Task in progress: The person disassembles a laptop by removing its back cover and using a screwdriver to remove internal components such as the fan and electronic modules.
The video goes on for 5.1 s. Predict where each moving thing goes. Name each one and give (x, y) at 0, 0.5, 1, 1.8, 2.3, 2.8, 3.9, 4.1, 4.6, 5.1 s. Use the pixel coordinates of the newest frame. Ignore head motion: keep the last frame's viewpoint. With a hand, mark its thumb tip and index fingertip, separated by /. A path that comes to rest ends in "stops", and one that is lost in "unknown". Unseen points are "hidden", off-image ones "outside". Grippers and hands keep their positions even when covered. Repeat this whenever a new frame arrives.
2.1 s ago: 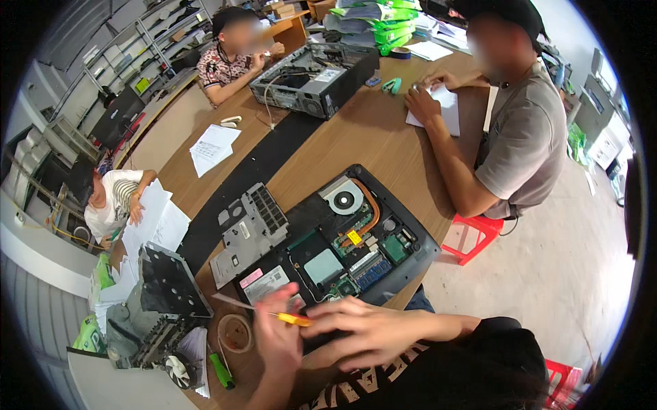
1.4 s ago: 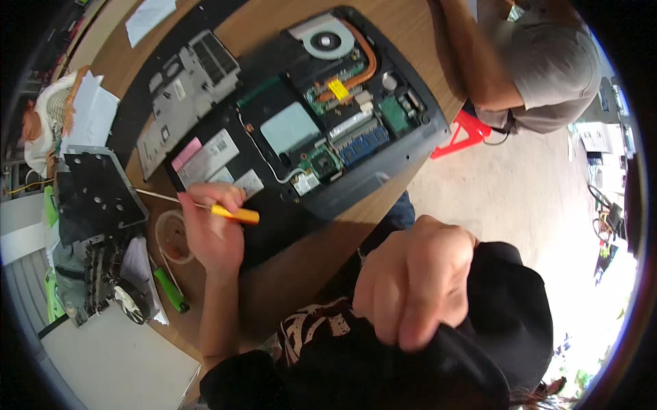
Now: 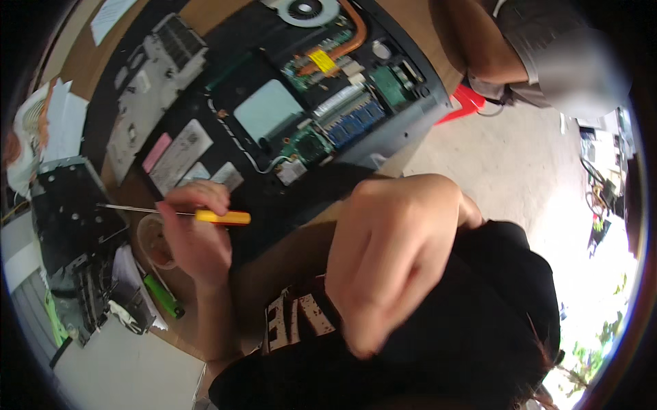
yellow and orange handled screwdriver: (191, 214) (296, 232) (390, 28) (377, 36) (394, 20) (396, 18) (402, 10) (420, 18) (415, 17) (406, 14)
left hand: (156, 212)/(200, 202) (249, 254)/(282, 195) (200, 252)/(194, 242) (208, 241)/(205, 230) stops
right hand: (378, 345)/(362, 345) (336, 265)/(319, 241) (368, 28)/(391, 22) (363, 42)/(386, 42) (389, 16)/(418, 27) (394, 11)/(422, 24) (403, 5)/(427, 14) (430, 6)/(455, 15) (406, 6)/(432, 11) (411, 4)/(434, 12)

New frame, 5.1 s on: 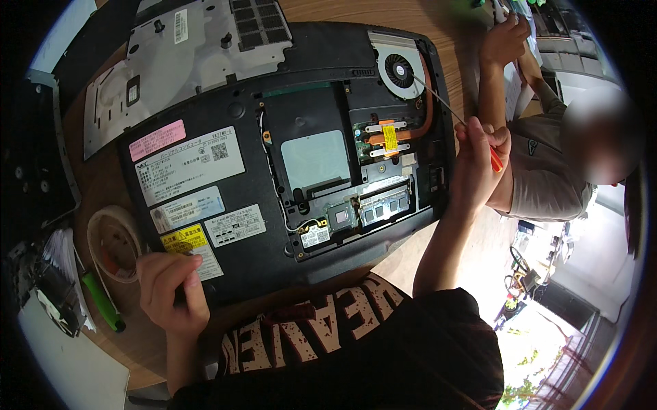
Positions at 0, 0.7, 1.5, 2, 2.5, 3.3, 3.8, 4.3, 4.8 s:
yellow and orange handled screwdriver: (468, 127) (475, 124) (479, 141) (475, 122) (472, 146) (475, 116) (479, 155) (477, 113) (472, 102)
right hand: (479, 124)/(490, 140) (479, 121)/(493, 134) (493, 136)/(505, 151) (485, 120)/(494, 133) (483, 126)/(492, 141) (484, 115)/(493, 124) (497, 135)/(503, 145) (492, 115)/(498, 121) (480, 98)/(490, 108)

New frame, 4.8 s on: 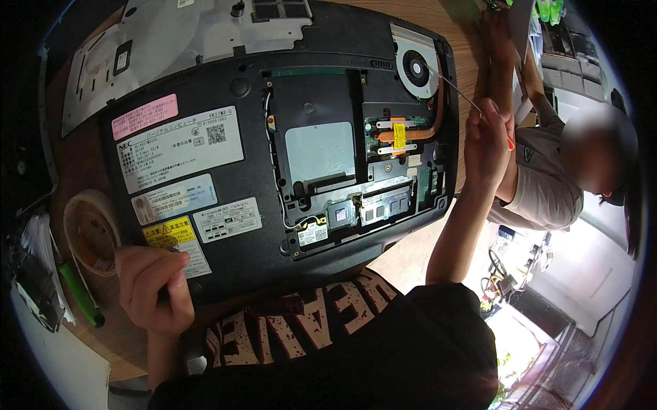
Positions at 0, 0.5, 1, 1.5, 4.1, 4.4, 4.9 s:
yellow and orange handled screwdriver: (480, 111) (496, 126) (478, 107) (475, 108) (493, 131) (491, 127) (486, 119)
left hand: (177, 267)/(179, 257) (175, 271)/(175, 259) (175, 269)/(176, 255) (173, 271)/(175, 256) (172, 270)/(170, 256) (168, 269)/(166, 255) (159, 263)/(159, 251)
right hand: (489, 108)/(497, 119) (526, 128)/(518, 131) (508, 115)/(502, 119) (500, 111)/(496, 117) (522, 123)/(520, 133) (515, 123)/(514, 135) (511, 119)/(504, 132)

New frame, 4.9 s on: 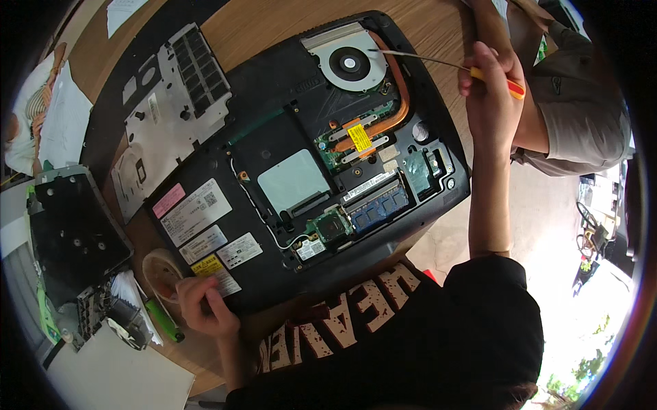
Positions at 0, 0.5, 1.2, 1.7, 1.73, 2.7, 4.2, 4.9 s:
yellow and orange handled screwdriver: (460, 68) (442, 74) (439, 79) (423, 51) (417, 46) (429, 57) (453, 79) (432, 46)
left hand: (211, 287)/(211, 279) (208, 283)/(209, 275) (211, 283)/(212, 275) (206, 276)/(208, 266) (205, 286)/(206, 273) (209, 283)/(210, 277) (218, 282)/(217, 278) (218, 283)/(218, 281)
right hand: (485, 52)/(489, 71) (455, 56)/(462, 76) (448, 60)/(466, 86) (410, 43)/(419, 56) (401, 40)/(411, 54) (417, 41)/(426, 59) (460, 50)/(467, 63) (487, 46)/(462, 40)

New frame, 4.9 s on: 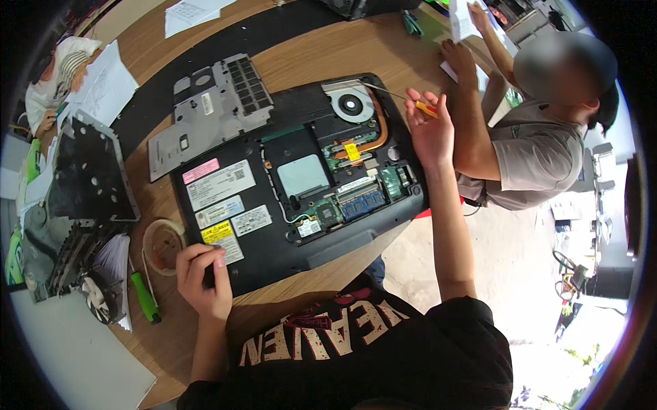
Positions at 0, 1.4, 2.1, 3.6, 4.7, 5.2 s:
yellow and orange handled screwdriver: (407, 99) (414, 115) stops
right hand: (445, 97)/(428, 94) (429, 100)/(436, 118) (430, 104)/(433, 115) (425, 106)/(433, 117) stops

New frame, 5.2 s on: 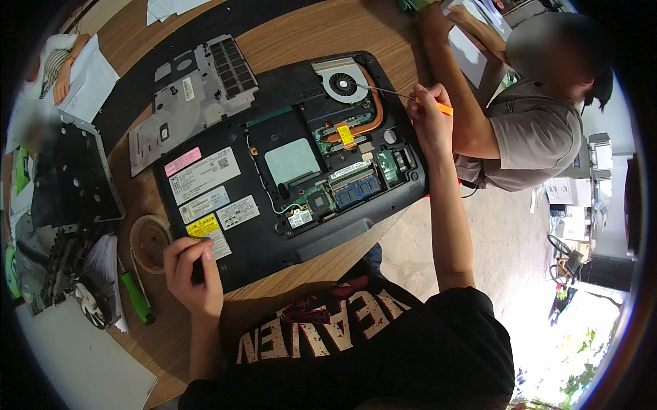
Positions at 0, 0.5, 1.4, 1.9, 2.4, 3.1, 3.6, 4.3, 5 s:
yellow and orange handled screwdriver: (411, 98) (390, 87) (422, 74) (415, 103) (410, 99) (411, 86) (414, 98) (405, 84) (403, 83)
right hand: (419, 88)/(428, 97) (386, 97)/(388, 87) (421, 46)/(422, 65) (425, 63)/(420, 86) (425, 63)/(419, 80) (428, 61)/(420, 78) (421, 67)/(421, 87) (421, 61)/(410, 71) (420, 59)/(411, 74)

